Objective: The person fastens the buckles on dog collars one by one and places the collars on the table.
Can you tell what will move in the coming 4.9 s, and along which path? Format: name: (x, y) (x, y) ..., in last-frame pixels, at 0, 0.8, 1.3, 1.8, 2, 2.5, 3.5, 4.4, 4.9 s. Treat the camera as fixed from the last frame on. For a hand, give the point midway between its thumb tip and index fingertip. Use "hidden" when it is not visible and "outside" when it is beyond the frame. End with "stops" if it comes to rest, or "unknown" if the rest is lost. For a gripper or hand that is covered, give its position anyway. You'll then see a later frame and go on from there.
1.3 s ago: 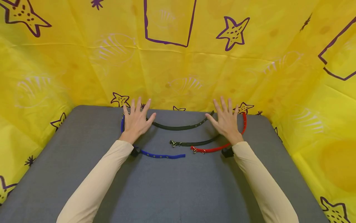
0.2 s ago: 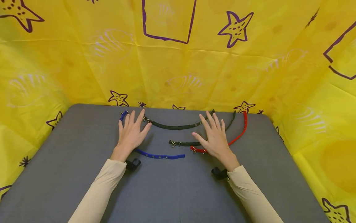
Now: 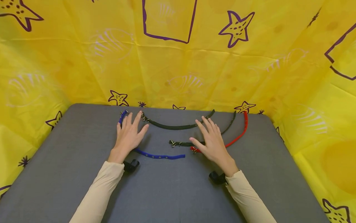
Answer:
blue dog collar: (137, 151) (137, 151) (136, 151) (138, 157) (141, 161) (149, 167) (148, 169) (158, 174) (166, 177)
left hand: (141, 118) (127, 125) (122, 129) (124, 135) (125, 140) (128, 145) (122, 136) (133, 129) (144, 133)
right hand: (191, 130) (174, 152) (174, 160) (178, 165) (181, 167) (191, 169) (195, 165) (200, 160) (204, 155)

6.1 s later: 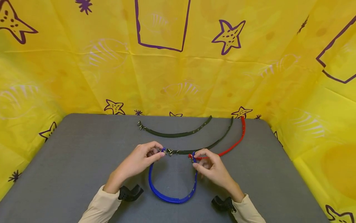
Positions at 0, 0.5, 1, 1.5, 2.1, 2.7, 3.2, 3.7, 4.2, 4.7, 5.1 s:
blue dog collar: (171, 200) (172, 201) (172, 201) (172, 202) (173, 202) (173, 202) (183, 199) (183, 199) (183, 201) (184, 206) (182, 199)
left hand: (162, 155) (166, 156) (174, 162) (176, 163) (178, 169) (178, 167) (178, 167) (181, 164) (180, 165) (179, 165) (175, 161)
right hand: (192, 163) (188, 164) (183, 171) (183, 172) (183, 172) (183, 171) (187, 167) (186, 169) (185, 169) (185, 171) (185, 168)

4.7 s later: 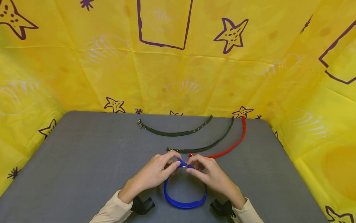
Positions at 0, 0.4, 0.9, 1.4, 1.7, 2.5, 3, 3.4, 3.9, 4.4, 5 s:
blue dog collar: (184, 205) (182, 198) (187, 200) (188, 195) (188, 196) (187, 196) (186, 199) (185, 200) (183, 199) (183, 199) (181, 201)
right hand: (185, 170) (185, 167) (184, 165) (184, 165) (185, 167) (188, 164) (187, 164) (186, 164) stops

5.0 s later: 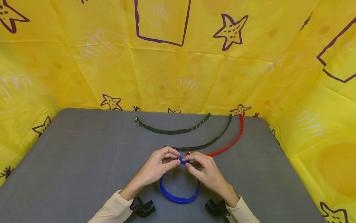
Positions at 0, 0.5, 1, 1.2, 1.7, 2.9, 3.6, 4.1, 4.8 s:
blue dog collar: (179, 199) (179, 199) (179, 203) (178, 203) (180, 197) (180, 185) stops
left hand: (178, 160) (178, 160) (180, 162) (180, 162) (175, 159) (176, 160) (172, 162) (171, 164) (171, 166)

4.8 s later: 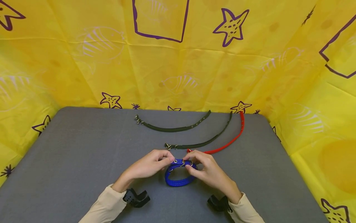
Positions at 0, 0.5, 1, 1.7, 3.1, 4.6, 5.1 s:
left hand: (171, 164) (168, 167) (170, 166) (172, 162) (171, 163) (181, 165) (182, 163)

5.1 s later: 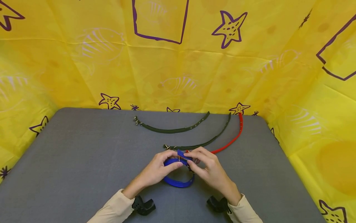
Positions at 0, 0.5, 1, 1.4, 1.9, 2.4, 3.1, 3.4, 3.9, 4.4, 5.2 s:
blue dog collar: (176, 184) (174, 185) (173, 185) (171, 182) (167, 182) (152, 175) (127, 162) (125, 158) (126, 155) stops
red dog collar: (229, 144) (229, 144) (229, 144) (229, 144) (229, 144) (229, 144) (229, 144) (229, 144) (230, 145) (226, 148) (220, 152)
left hand: (181, 164) (181, 162) (180, 162) (178, 160) (173, 157) (155, 147) (123, 137) (117, 136) (114, 132) (133, 135) (170, 158)
right hand: (184, 161) (187, 162) (184, 162) (182, 166) (180, 165) (190, 158) (205, 154) (206, 155) (206, 157) (199, 158) (190, 159)

